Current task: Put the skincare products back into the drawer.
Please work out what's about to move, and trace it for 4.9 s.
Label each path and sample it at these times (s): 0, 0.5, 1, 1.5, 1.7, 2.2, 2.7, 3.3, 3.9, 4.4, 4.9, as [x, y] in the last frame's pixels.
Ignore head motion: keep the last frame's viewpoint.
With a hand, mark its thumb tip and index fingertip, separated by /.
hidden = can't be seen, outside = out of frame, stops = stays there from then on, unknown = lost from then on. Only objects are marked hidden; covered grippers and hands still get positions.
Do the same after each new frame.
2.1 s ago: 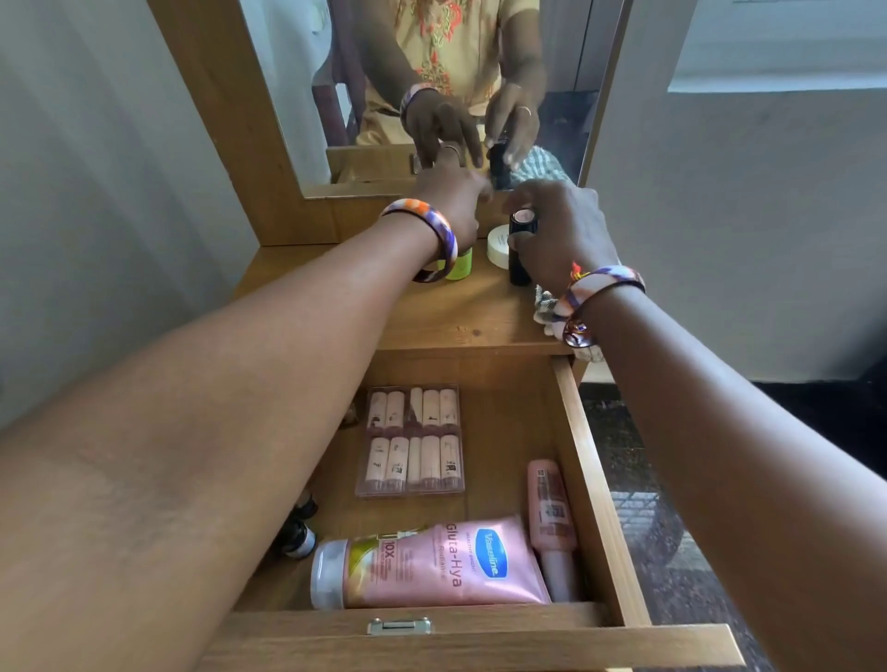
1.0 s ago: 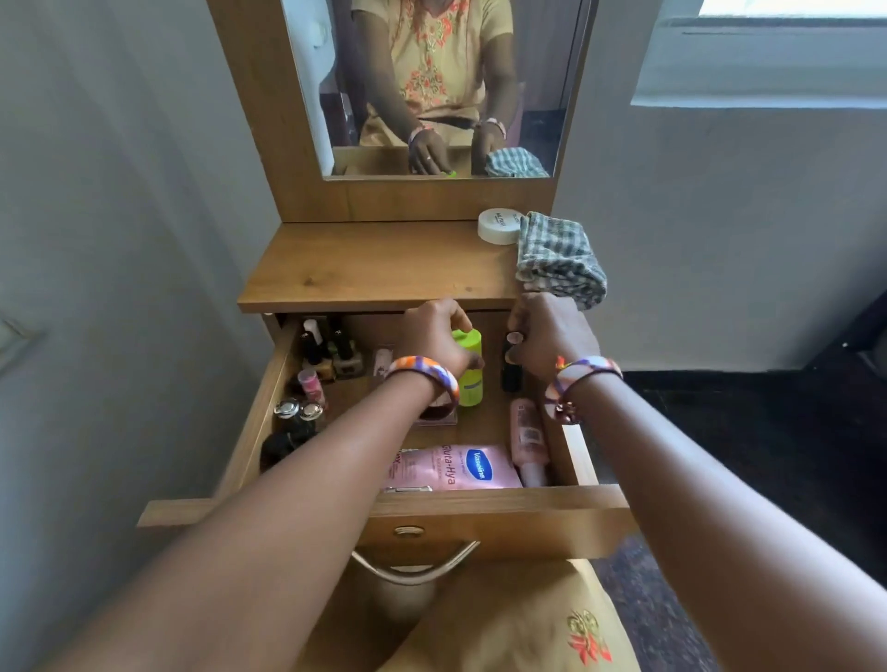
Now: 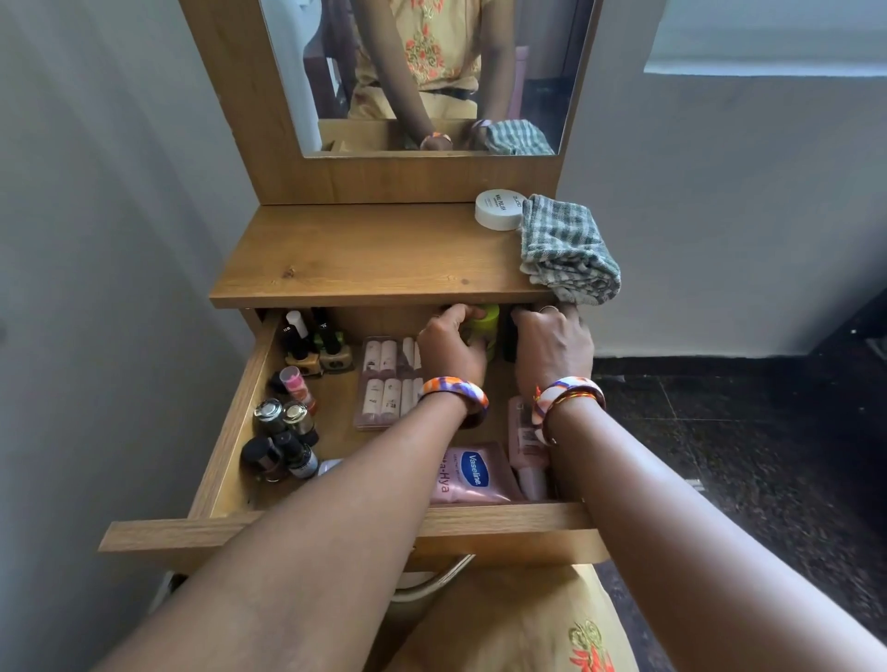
round white jar: [500, 209] [500, 209] [500, 209] [500, 209] [500, 209] [500, 209] [457, 231] [445, 295] [482, 380] [487, 389] [485, 391]
left hand: [474, 336]/[480, 314] [477, 354]/[458, 319] [488, 371]/[478, 367] [475, 380]/[493, 364] [483, 374]/[497, 368] [466, 208]/[471, 199] [420, 220]/[412, 233] [429, 290]/[415, 277] [461, 375]/[459, 377] [456, 371]/[454, 371] [452, 373]/[459, 369]
right hand: [540, 335]/[520, 320] [548, 347]/[525, 318] [541, 369]/[526, 361] [536, 371]/[524, 367] [539, 370]/[526, 367] [519, 215]/[500, 191] [464, 234]/[469, 217] [457, 313]/[456, 289] [501, 381]/[493, 369] [504, 386]/[495, 372] [510, 365]/[505, 355]

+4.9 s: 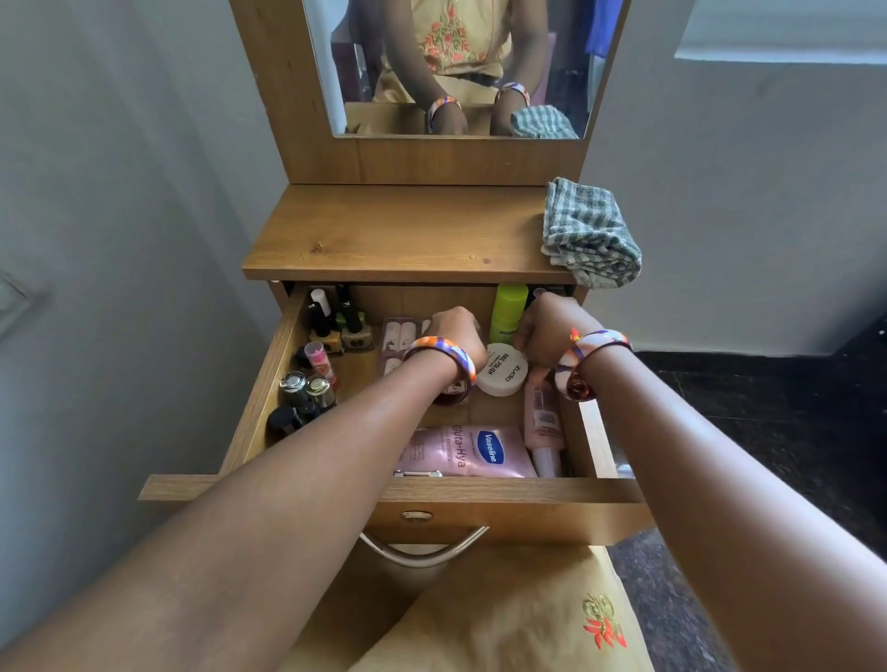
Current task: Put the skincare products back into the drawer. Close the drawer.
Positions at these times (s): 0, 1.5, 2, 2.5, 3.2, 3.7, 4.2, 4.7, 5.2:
wooden drawer with metal handle: [419, 524] [421, 509] [418, 465] [423, 395] [433, 327] [443, 314] stops
left hand: [470, 351]/[477, 348] [425, 497]/[435, 437] [436, 429]/[439, 342] [436, 346]/[412, 226] [429, 281]/[427, 217] [415, 275]/[425, 258] [412, 282]/[425, 261] [408, 274]/[421, 239] [412, 303]/[425, 262]
right hand: [527, 345]/[522, 336] [481, 431]/[485, 420] [448, 431]/[430, 367] [444, 353]/[454, 246] [479, 293]/[461, 238] [474, 302]/[465, 271] stops

